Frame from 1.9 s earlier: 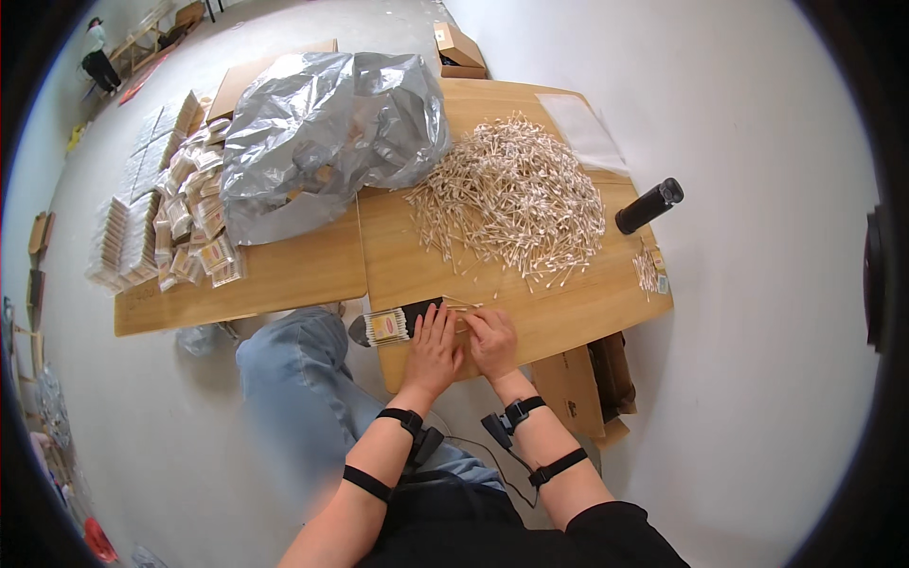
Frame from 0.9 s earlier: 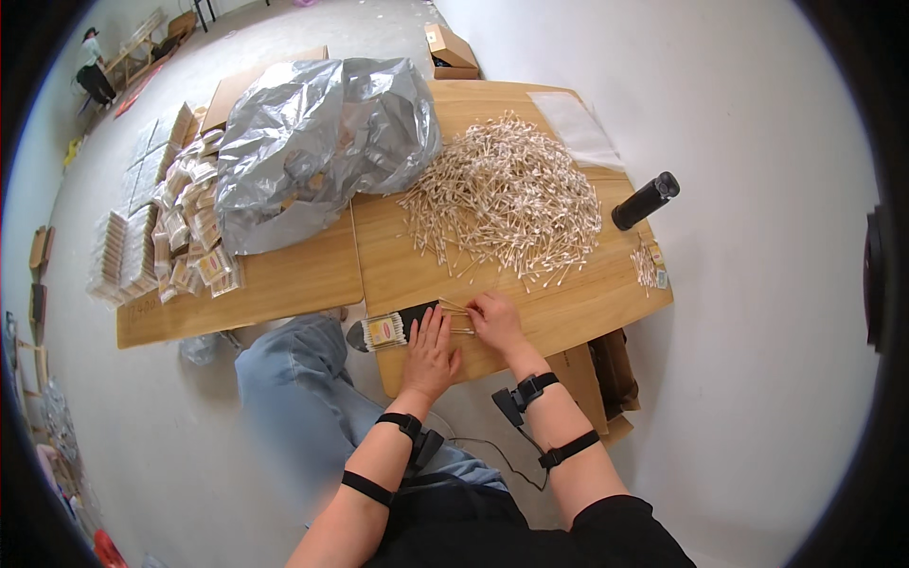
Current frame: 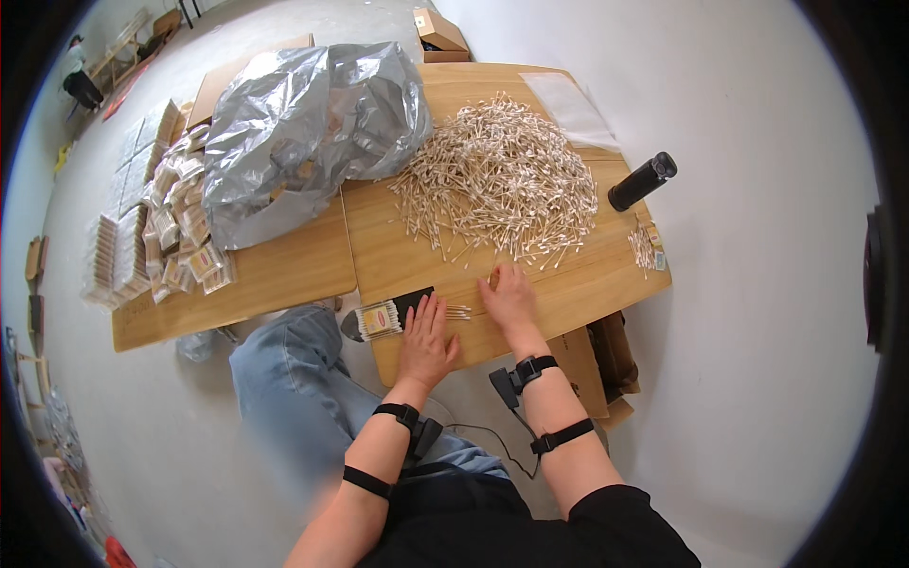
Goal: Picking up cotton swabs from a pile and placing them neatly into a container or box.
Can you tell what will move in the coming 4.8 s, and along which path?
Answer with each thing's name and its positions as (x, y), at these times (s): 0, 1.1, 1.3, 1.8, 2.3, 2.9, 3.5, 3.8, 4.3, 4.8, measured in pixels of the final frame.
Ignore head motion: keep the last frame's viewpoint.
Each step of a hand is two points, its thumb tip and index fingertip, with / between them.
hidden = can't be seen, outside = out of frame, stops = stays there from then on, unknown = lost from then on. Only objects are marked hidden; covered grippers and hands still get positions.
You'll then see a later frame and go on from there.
left hand: (454, 336)/(441, 298) (452, 334)/(444, 303) (451, 332)/(442, 302) (454, 333)/(445, 297) (456, 329)/(444, 296) (382, 259)/(368, 193) (330, 248)/(303, 177) (249, 162)/(220, 90) (135, 78)/(97, 44) (288, 193)/(276, 127)
right hand: (484, 279)/(497, 274) (467, 273)/(471, 269) (474, 291)/(474, 287) (441, 272)/(439, 261) (472, 281)/(475, 275) (448, 255)/(456, 205) (366, 238)/(366, 167) (409, 246)/(413, 183) (480, 293)/(492, 282) (469, 314)/(482, 306)

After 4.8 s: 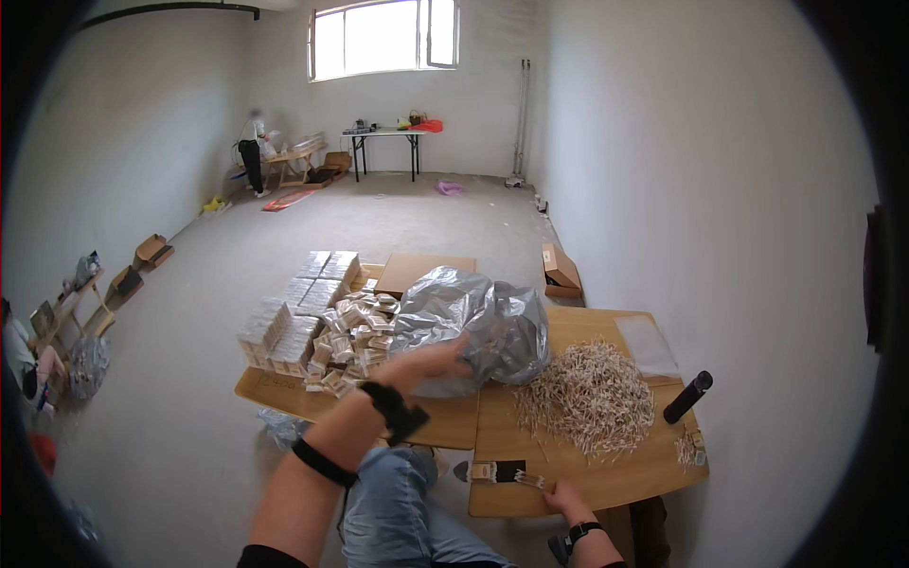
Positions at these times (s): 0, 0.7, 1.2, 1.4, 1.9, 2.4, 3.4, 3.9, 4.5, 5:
left hand: (471, 372)/(470, 331) (515, 497)/(519, 467) (522, 500)/(526, 476) (524, 497)/(529, 472) (533, 500)/(538, 480) (530, 495)/(537, 477) (532, 495)/(536, 472) (538, 491)/(540, 470) stops
right hand: (540, 495)/(552, 492) (544, 497)/(553, 496) (542, 469)/(546, 464) (537, 478)/(539, 474) (554, 448)/(562, 442) (552, 473)/(555, 470) (539, 465)/(540, 462) (555, 474)/(558, 471) (549, 481)/(547, 475) (539, 501)/(553, 482)

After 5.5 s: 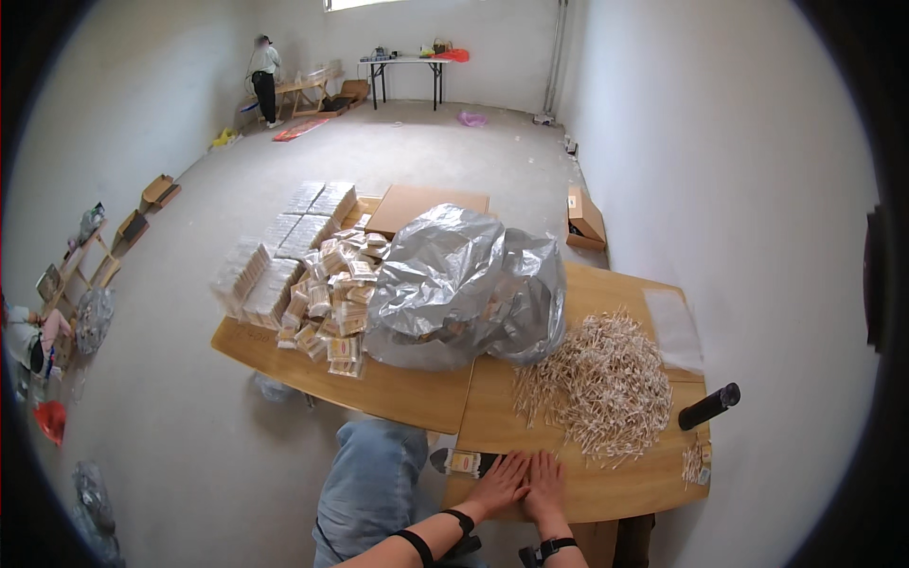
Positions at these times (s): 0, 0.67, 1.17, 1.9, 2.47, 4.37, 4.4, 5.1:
right hand: (523, 480)/(535, 458) (522, 486)/(540, 461) (524, 479)/(538, 457) (519, 480)/(530, 459) (544, 480)/(538, 476) (538, 476)/(537, 468) stops

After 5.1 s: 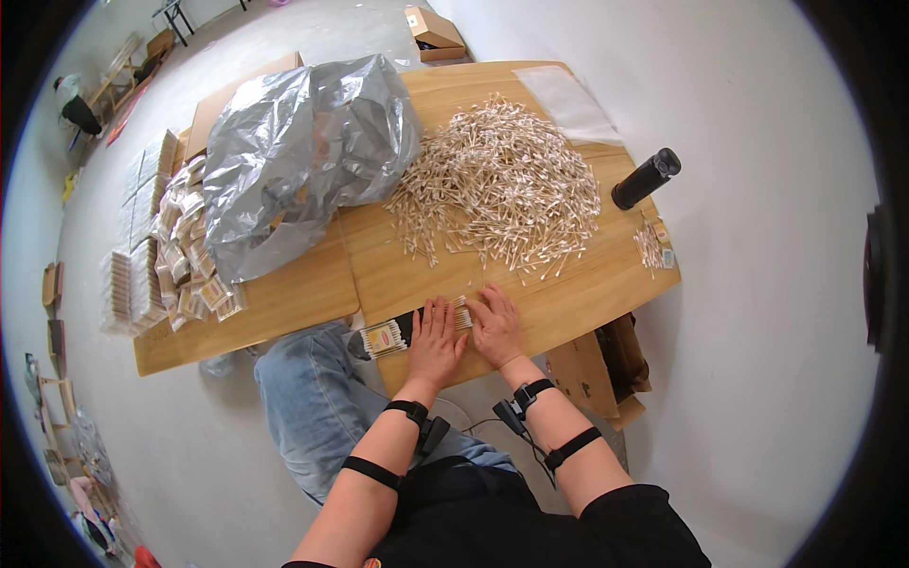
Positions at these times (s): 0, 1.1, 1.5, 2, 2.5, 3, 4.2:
bunch of cotton swabs: (456, 315) (457, 320) (457, 319) (457, 319) hidden hidden (420, 325)
left hand: (464, 336)/(450, 303) (465, 335)/(451, 302) (465, 335)/(452, 303) (466, 334)/(451, 303) (459, 330)/(450, 300) (457, 329)/(444, 300) (362, 316)/(364, 332)
right hand: (475, 315)/(469, 300) (473, 279)/(482, 276) (470, 296)/(468, 294) (486, 288)/(482, 283) (465, 328)/(463, 298) (464, 332)/(465, 299) (437, 335)/(432, 301)

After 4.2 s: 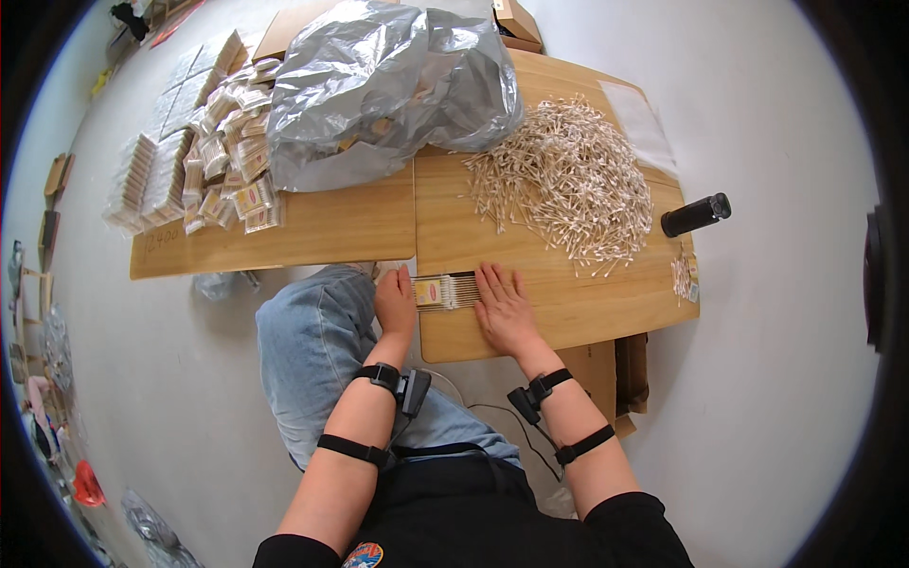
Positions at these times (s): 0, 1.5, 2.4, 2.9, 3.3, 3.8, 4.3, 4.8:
bunch of cotton swabs: hidden hidden hidden (527, 253) (512, 275) (499, 269) (513, 288) (511, 290)
left hand: (406, 266)/(401, 283) (399, 267)/(401, 285) (376, 272)/(377, 270) (496, 299)/(500, 275) (498, 301)/(501, 274) (499, 304)/(502, 279) (499, 302)/(506, 274) (499, 301)/(499, 289)
right hand: (477, 304)/(482, 269) (448, 317)/(466, 271) (450, 297)/(467, 258) (518, 283)/(529, 257) (518, 290)/(530, 273) (553, 265)/(558, 265) (531, 297)/(538, 290) (527, 296)/(531, 288)

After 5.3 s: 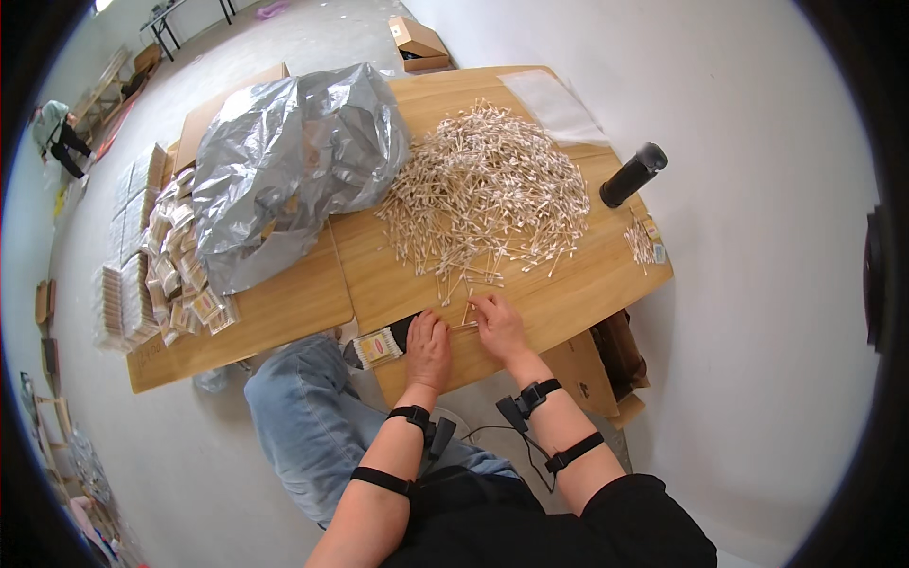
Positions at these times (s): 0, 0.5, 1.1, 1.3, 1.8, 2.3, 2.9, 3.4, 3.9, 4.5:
right hand: (478, 312)/(474, 301) (484, 309)/(488, 305) (464, 292)/(464, 284) (469, 305)/(472, 300) (447, 301)/(457, 294) (470, 298)/(466, 291) (468, 309)/(460, 301) (469, 310)/(471, 304) (451, 307)/(460, 294) (464, 311)/(468, 308)

